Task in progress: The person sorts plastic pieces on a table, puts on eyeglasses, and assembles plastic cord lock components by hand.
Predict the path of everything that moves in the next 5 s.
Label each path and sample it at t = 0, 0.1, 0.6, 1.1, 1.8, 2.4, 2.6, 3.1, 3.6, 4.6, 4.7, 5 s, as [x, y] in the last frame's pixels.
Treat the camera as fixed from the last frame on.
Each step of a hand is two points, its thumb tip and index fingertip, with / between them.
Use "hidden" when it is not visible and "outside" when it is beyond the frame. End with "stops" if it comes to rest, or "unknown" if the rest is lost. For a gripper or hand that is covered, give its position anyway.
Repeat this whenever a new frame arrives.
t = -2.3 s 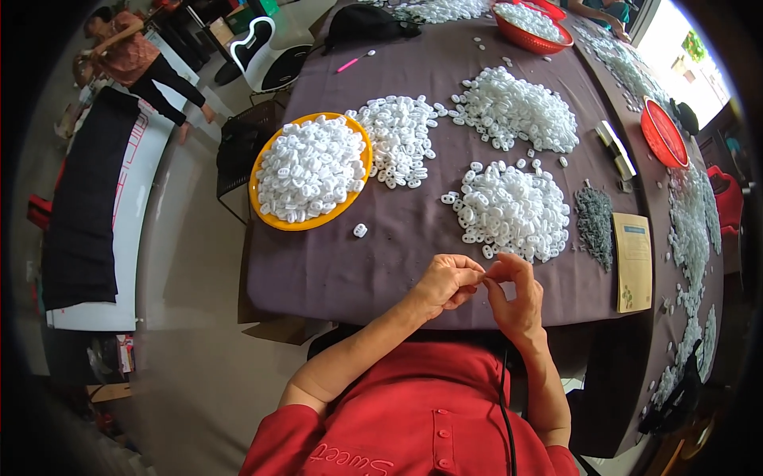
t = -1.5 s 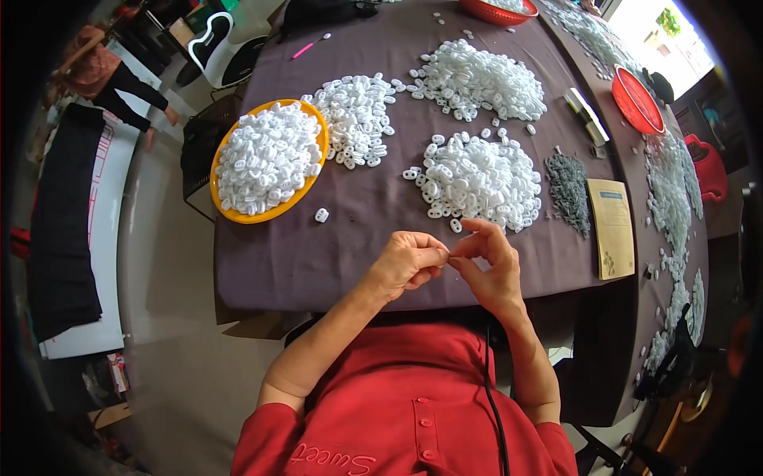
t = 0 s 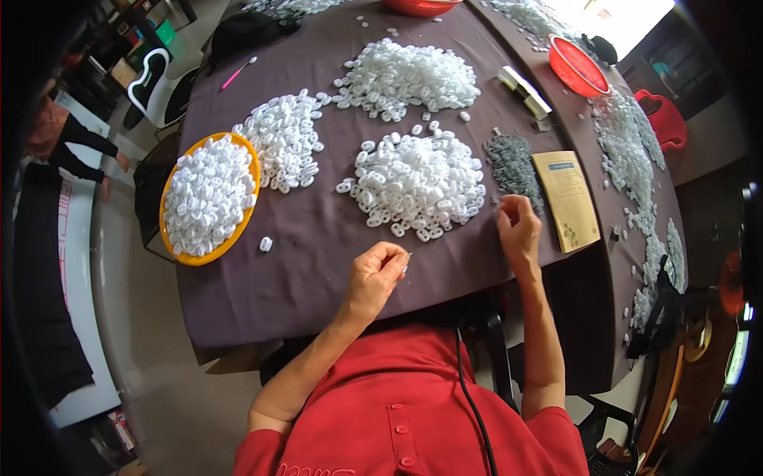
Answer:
white oval cord lock shell: [398, 230] [398, 230] [398, 230] [398, 230] [398, 230] [398, 230] [399, 230] [398, 237] [396, 245] [389, 250] stops
white cord lock plunger: [404, 270] [409, 268] hidden hidden [396, 269] [381, 275] [368, 263] [372, 264] [377, 262] hidden hidden hidden
small metal spring: hidden [501, 201] [407, 260] [403, 263] [398, 267] [379, 262] [374, 260] [376, 260] [381, 257] hidden hidden hidden
left hand: [404, 255]/[405, 258] [409, 252]/[409, 256] [404, 260]/[405, 262] [395, 267]/[399, 258] [393, 268]/[395, 262] [379, 269]/[381, 265] [366, 260]/[366, 250] [369, 262]/[371, 258] [375, 258]/[378, 255] [385, 252]/[385, 252] stops
right hand: [503, 210]/[506, 198] [507, 206]/[506, 198] [411, 265]/[409, 260] [405, 265]/[403, 265] [407, 268]/[406, 267] [393, 274]/[390, 268] [405, 238]/[404, 229] [397, 243]/[396, 236] [397, 247]/[393, 235] [394, 254]/[393, 248] stops

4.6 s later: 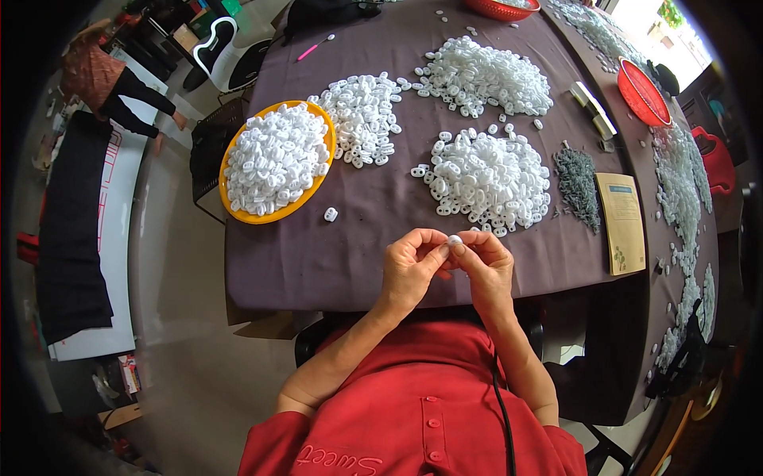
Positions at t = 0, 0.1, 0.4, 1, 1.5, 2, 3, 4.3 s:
left hand: [449, 242]/[449, 242] [447, 241]/[448, 243] [448, 242]/[449, 246] [446, 237]/[448, 230] [444, 238]/[446, 234] [438, 239]/[438, 239] [440, 241]/[441, 237] [433, 233]/[437, 234]
right hand: [458, 245]/[457, 239] [458, 245]/[457, 239] [456, 247]/[455, 237] [445, 255]/[447, 236] [446, 255]/[448, 235] [445, 257]/[444, 236] [445, 258]/[443, 234] [436, 251]/[435, 226]

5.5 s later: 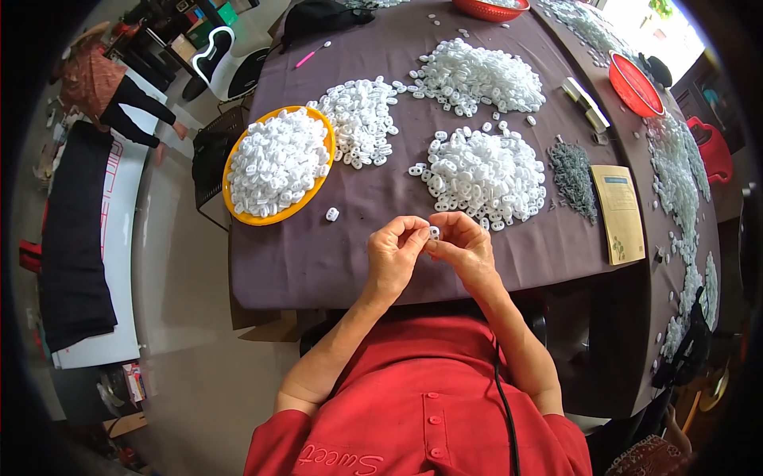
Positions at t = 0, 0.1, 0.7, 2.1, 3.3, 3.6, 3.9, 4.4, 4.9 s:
white oval cord lock shell: [434, 233] [436, 234] [435, 239] [433, 254] [436, 247] [424, 248] [408, 243] [412, 239] [380, 238]
left hand: [424, 228]/[427, 226] [425, 229]/[428, 226] [427, 229]/[427, 230] [428, 247]/[423, 246] [430, 242]/[430, 240] [419, 244]/[418, 240] [401, 239]/[400, 235] [403, 236]/[407, 230] [375, 233]/[379, 230]
right hand: [430, 241]/[432, 220] [430, 243]/[431, 221] [431, 246]/[431, 228] [430, 262]/[430, 247] [434, 258]/[432, 239] [432, 264]/[432, 245] [536, 232]/[534, 227] [561, 206]/[560, 203] [562, 207]/[564, 208]

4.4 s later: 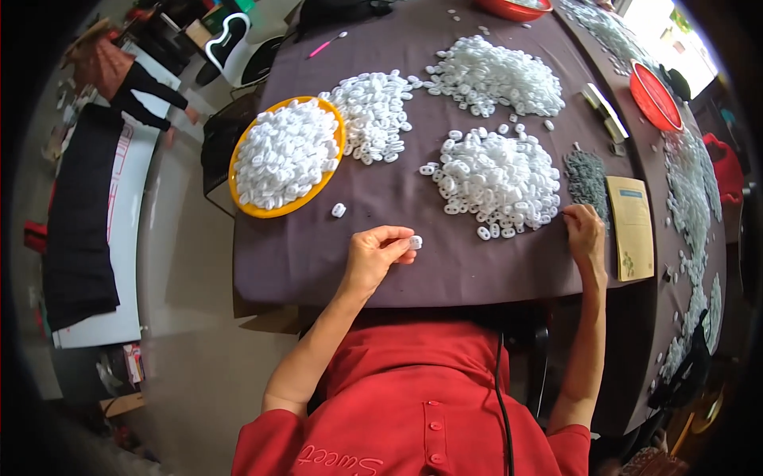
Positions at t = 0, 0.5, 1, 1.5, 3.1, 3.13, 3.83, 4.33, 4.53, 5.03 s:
white oval cord lock shell: [415, 242] [383, 238] [342, 223] stops
left hand: [406, 237]/[410, 231] [378, 233]/[382, 229] [335, 221]/[336, 215] [445, 223]/[448, 219] [478, 223]/[481, 219] [478, 223]/[480, 220] [469, 245]/[469, 242] [460, 241]/[464, 242] [460, 242]/[462, 243] [451, 258]/[452, 257]
right hand: [570, 215]/[569, 212] [571, 216]/[573, 217] [588, 219]/[587, 214] [565, 239]/[563, 235] [535, 248]/[532, 243] [532, 247]/[529, 242] [482, 242]/[482, 238] [474, 247]/[473, 238] [471, 248]/[473, 235] [461, 263]/[461, 248]

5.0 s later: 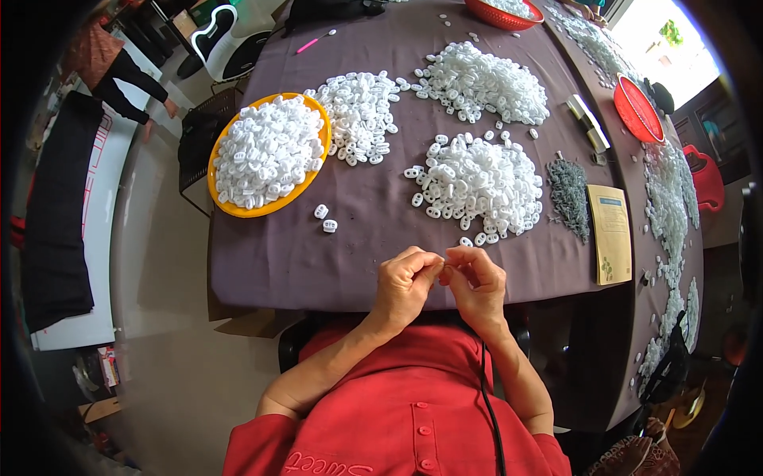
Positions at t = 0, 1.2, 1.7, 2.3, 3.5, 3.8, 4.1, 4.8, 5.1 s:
white oval cord lock shell: [466, 243] [466, 243] [456, 245] [444, 248] [439, 252] [436, 255] [436, 260] [433, 268] [433, 268]
left hand: [441, 262]/[442, 261] [432, 252]/[435, 252] [430, 252]/[432, 251] [430, 254]/[434, 254] [436, 246]/[439, 244] [428, 246]/[432, 243] [430, 246]/[435, 249] [427, 261]/[432, 267] [429, 259]/[434, 270]
right hand: [450, 267]/[451, 253] [469, 228]/[471, 226] [458, 227]/[463, 223] [447, 249]/[443, 238] [444, 258]/[443, 242] [433, 266]/[437, 240] [434, 268]/[435, 245] [433, 276]/[431, 257] [433, 274]/[432, 255]

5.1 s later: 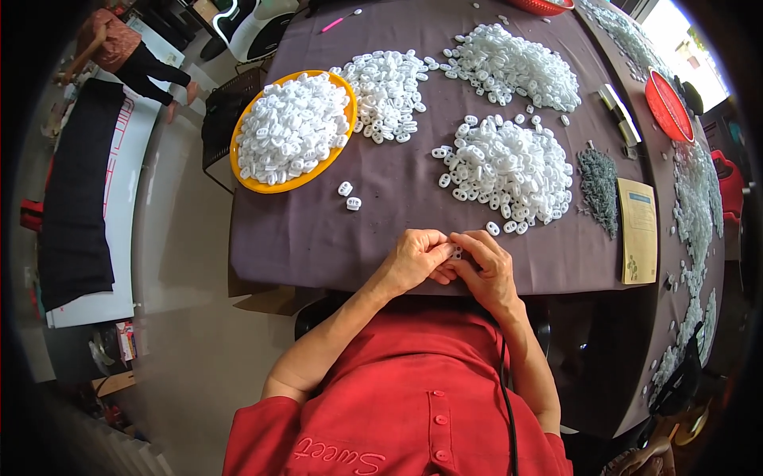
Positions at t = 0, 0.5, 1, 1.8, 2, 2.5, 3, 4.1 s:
white oval cord lock shell: [457, 252] [453, 254] [453, 254] [451, 250] [457, 248] [351, 203] stops
left hand: [453, 242]/[458, 254] [451, 244]/[458, 252] [450, 246]/[458, 256] [447, 244]/[456, 255] [451, 241]/[461, 253] [354, 205]/[357, 215] [360, 205]/[360, 215] [470, 236]/[469, 233]
right hand: [456, 258]/[456, 238] [454, 261]/[453, 240] [453, 259]/[452, 241] [451, 255]/[451, 238] [458, 255]/[458, 236] [582, 230]/[581, 224] [581, 207]/[581, 207] [552, 231]/[552, 225]

